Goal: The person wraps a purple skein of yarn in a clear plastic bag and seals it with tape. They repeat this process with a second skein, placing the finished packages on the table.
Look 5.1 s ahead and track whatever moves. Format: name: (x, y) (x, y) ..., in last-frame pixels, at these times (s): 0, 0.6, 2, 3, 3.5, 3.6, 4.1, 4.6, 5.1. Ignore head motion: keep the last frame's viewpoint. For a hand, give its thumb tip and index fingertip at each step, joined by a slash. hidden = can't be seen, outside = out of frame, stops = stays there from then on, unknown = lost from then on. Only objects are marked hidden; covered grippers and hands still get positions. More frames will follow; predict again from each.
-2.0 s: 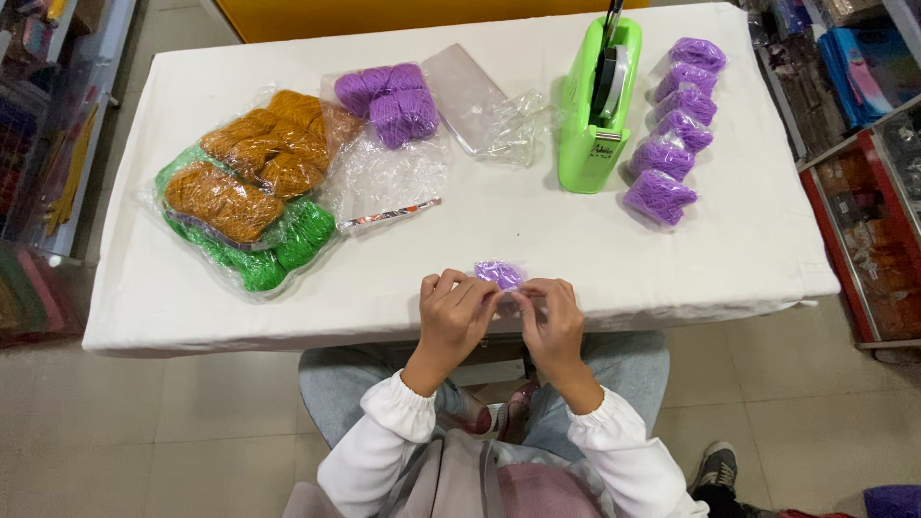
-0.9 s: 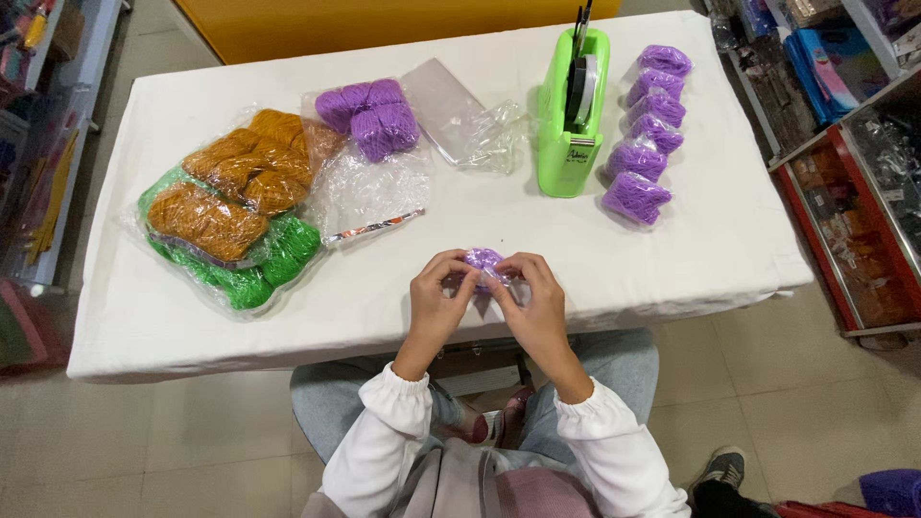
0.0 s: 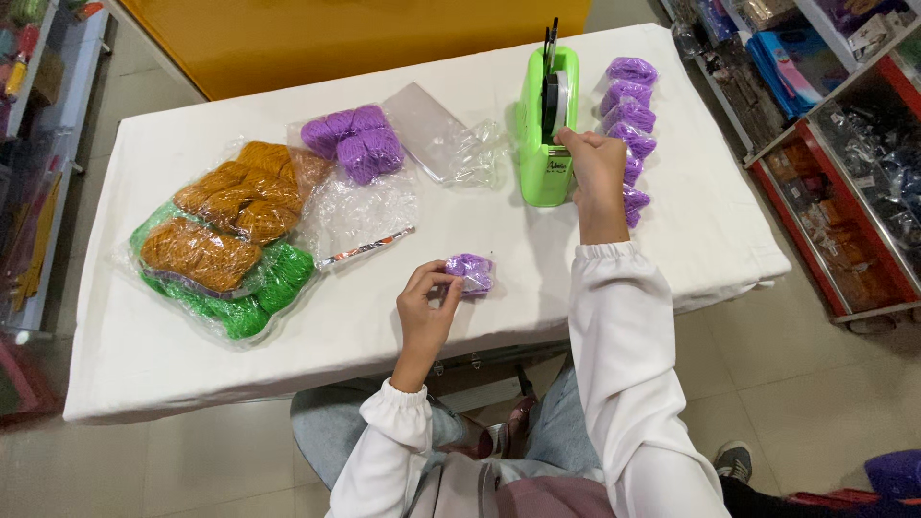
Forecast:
plastic-wrapped purple yarn skein: (468, 275) (468, 274) (460, 273) (460, 279) (470, 275) (467, 275) (465, 279) (554, 262) (633, 228)
left hand: (459, 279)/(456, 281) (459, 281)/(455, 282) (459, 286)/(457, 285) (463, 285)/(458, 288) (463, 284)/(459, 285) (456, 280)/(453, 283) (451, 281)/(460, 258) (440, 279)/(458, 315) (453, 286)/(465, 316)
right hand: (555, 131)/(553, 139) (557, 171)/(556, 183) (459, 287)/(478, 295) (474, 284)/(483, 267) (476, 262)/(482, 247) (486, 218)/(482, 218) (464, 276)/(459, 262) (548, 276)/(564, 254) (630, 237)/(654, 219)

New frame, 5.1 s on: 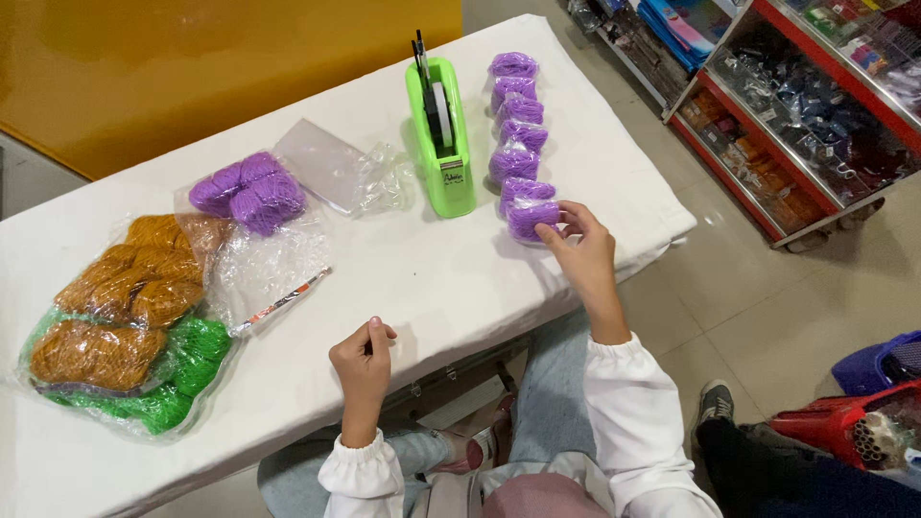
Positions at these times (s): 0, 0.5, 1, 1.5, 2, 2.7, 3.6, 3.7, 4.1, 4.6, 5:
plastic-wrapped purple yarn skein: (532, 220) (519, 225) (508, 224) stops
clear plastic bag: (377, 180) (377, 180) (377, 180) (379, 185) (410, 237) (431, 312) (435, 327) (423, 340) (414, 343) (419, 342) (424, 348)
left hand: (373, 319)/(394, 344) (374, 321)/(395, 346) (374, 318)/(392, 345) (373, 317)/(394, 338) (392, 237)/(390, 213) (353, 266)/(363, 263) (404, 315)/(402, 317) (407, 324)/(405, 327) (379, 319)/(382, 308) (346, 327)/(330, 284) (378, 322)/(382, 333)
right hand: (536, 227)/(555, 204) (508, 230)/(535, 198) (366, 187)/(404, 149) (391, 179)/(383, 174) (431, 247)/(432, 239) (467, 207)/(474, 171) (412, 309)/(408, 267) (410, 312)/(404, 305) (410, 316)/(401, 311) (417, 308)/(425, 319) (425, 311)/(428, 315)

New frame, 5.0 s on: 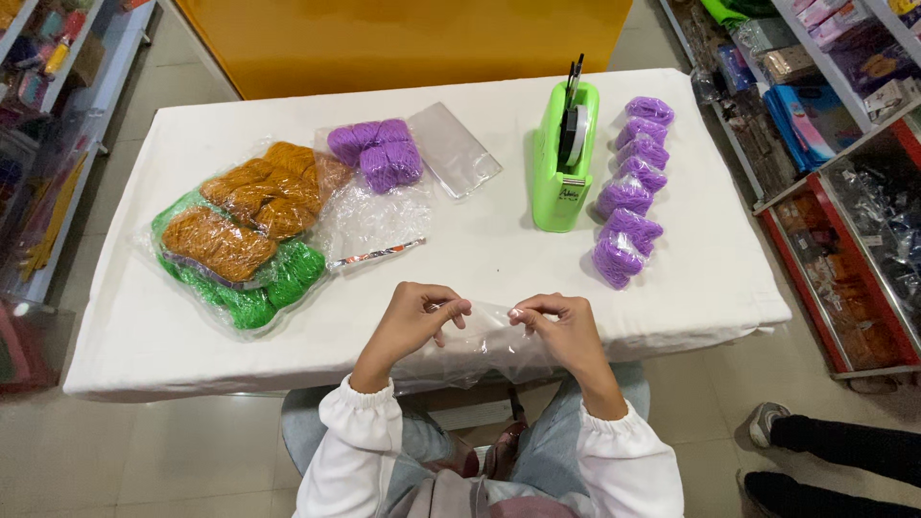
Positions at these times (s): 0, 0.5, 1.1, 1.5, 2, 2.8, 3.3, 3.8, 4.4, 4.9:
clear plastic bag: (486, 344) (497, 343) (476, 299) (485, 299) (468, 275) (473, 298) (465, 302) (441, 280) (274, 245) (306, 216)
left hand: (469, 304)/(468, 316) (482, 320)/(483, 317) (537, 339)/(522, 320) (461, 302)/(435, 271) (499, 330)/(499, 305) (431, 309)/(439, 273) (424, 320)/(436, 304) (395, 305)/(402, 277) (323, 271)/(255, 278) (360, 268)/(276, 244)
right hand: (510, 309)/(510, 314) (519, 306)/(523, 335) (512, 316)/(525, 314) (535, 316)/(541, 308) (524, 320)/(507, 330) (518, 332)/(502, 299) (507, 333)/(488, 285) (461, 310)/(458, 288) (365, 237)/(359, 204) (382, 230)/(375, 177)

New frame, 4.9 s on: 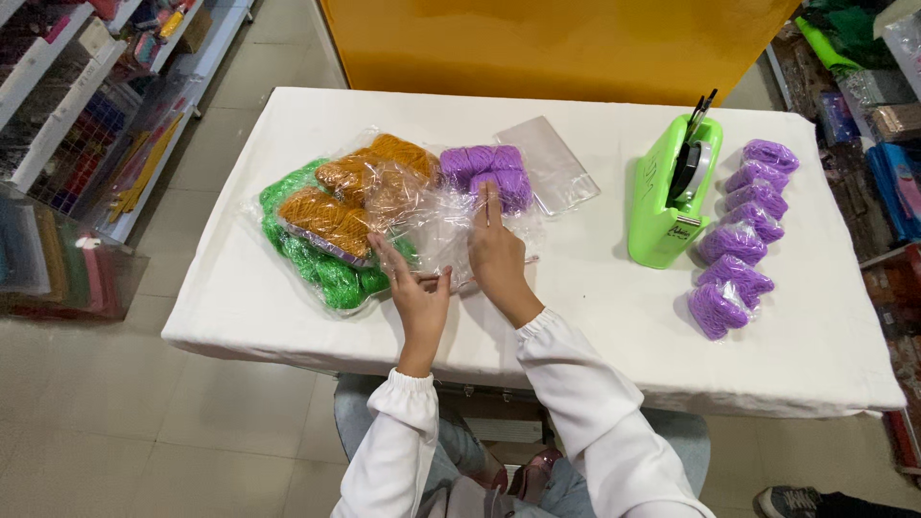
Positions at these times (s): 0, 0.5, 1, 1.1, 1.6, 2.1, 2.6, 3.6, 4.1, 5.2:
clear plastic bag: (410, 213) (414, 212) (412, 210) (424, 201) (590, 257) (667, 349) (647, 379) (649, 368) (656, 354) (640, 328)
purple yarn skein: (484, 190) (472, 200) (531, 284) (551, 294) (586, 326) (636, 266) (606, 314) (563, 308) (587, 299) (568, 271)
large clear bag of purple yarn: (482, 210) (484, 209) (519, 231) stops
left hand: (451, 272)/(380, 235) (453, 272)/(382, 233) (451, 270)/(388, 234) (463, 289)/(411, 239) (551, 319)/(599, 286) (664, 448)/(700, 436) (622, 363)/(571, 292) (577, 301)/(577, 311) (577, 295)/(568, 259) (625, 303)/(649, 273)
right hand: (479, 238)/(483, 186) (476, 221)/(471, 191) (528, 311)/(538, 259) (551, 313)/(558, 259) (590, 336)/(592, 296) (644, 277)/(656, 261) (608, 333)/(620, 304) (644, 365)/(634, 356) (619, 332)/(608, 295) (628, 374)/(622, 363)

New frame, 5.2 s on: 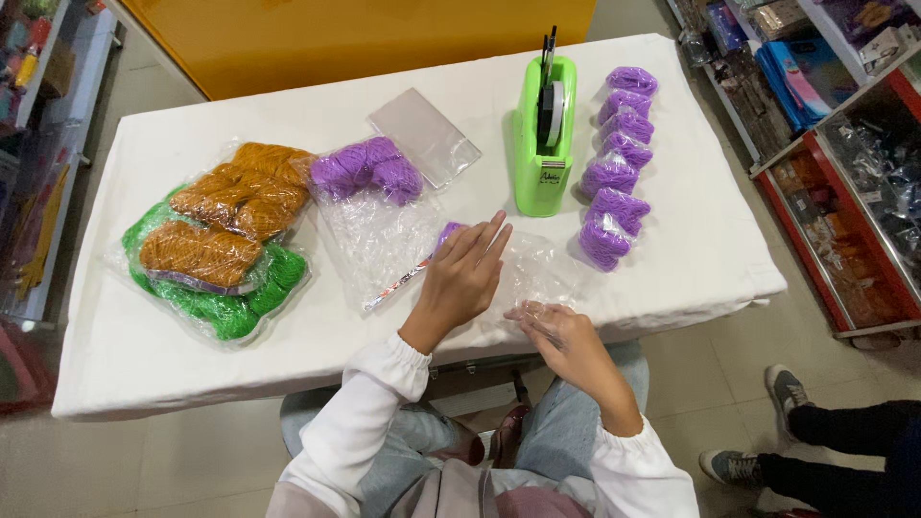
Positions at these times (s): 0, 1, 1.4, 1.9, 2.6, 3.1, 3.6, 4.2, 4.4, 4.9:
clear plastic bag: (518, 281) (526, 261) (500, 261) (497, 261) (495, 262) (491, 266) (485, 268) (501, 310) (494, 298) (497, 288)
purple yarn skein: (452, 240) (427, 229) (446, 234) (441, 241) (417, 234) (416, 235) (412, 236) (432, 293) stops
left hand: (501, 260)/(513, 226) (481, 270)/(472, 212) (472, 259)/(468, 226) (472, 283)/(449, 224) (477, 272)/(468, 228) (469, 277)/(459, 222) (469, 273)/(458, 226) (422, 354)/(435, 336) (412, 324)/(422, 316) (411, 281)/(418, 292)
right hand: (514, 327)/(511, 319) (460, 248)/(448, 223) (492, 257)/(501, 220) (484, 278)/(506, 226) (511, 260)/(551, 227) (456, 259)/(483, 214) (495, 298)/(496, 246) (538, 346)/(516, 325) (569, 321)/(550, 312) (580, 269)/(578, 274)

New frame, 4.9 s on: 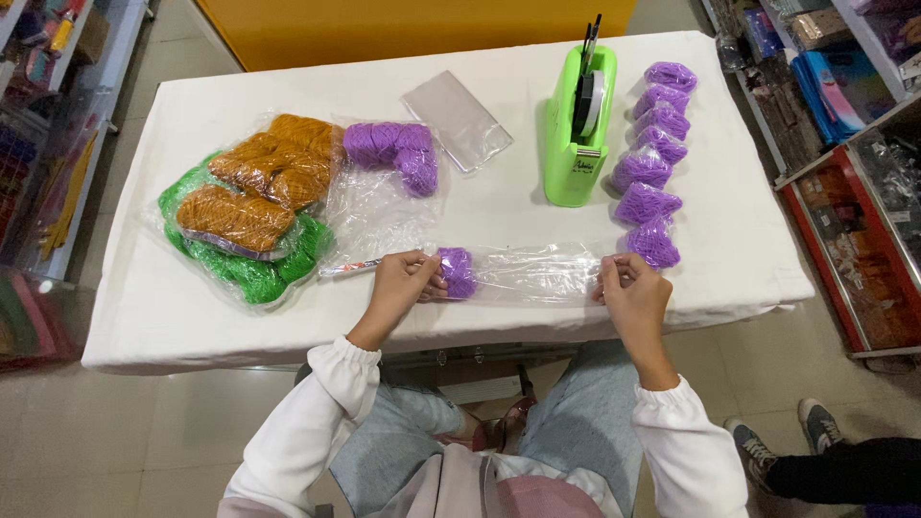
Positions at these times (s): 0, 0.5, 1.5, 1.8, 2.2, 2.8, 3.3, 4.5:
clear plastic bag: (524, 273) (537, 271) (539, 271) (543, 271) (540, 270) (529, 268) (513, 265) (530, 276)
left hand: (439, 260)/(445, 272) (448, 261)/(451, 272) (470, 265)/(482, 230) (495, 274)/(499, 245) (477, 259)/(489, 228) (476, 275)/(474, 239) (474, 260)/(475, 227) (458, 274)/(455, 210)
right hand: (608, 260)/(606, 266) (463, 270)/(470, 234) (466, 289)/(463, 248) (469, 291)/(463, 244) (472, 263)/(477, 237) (452, 256)/(455, 225) (512, 268)/(508, 235) (455, 251)/(464, 252)

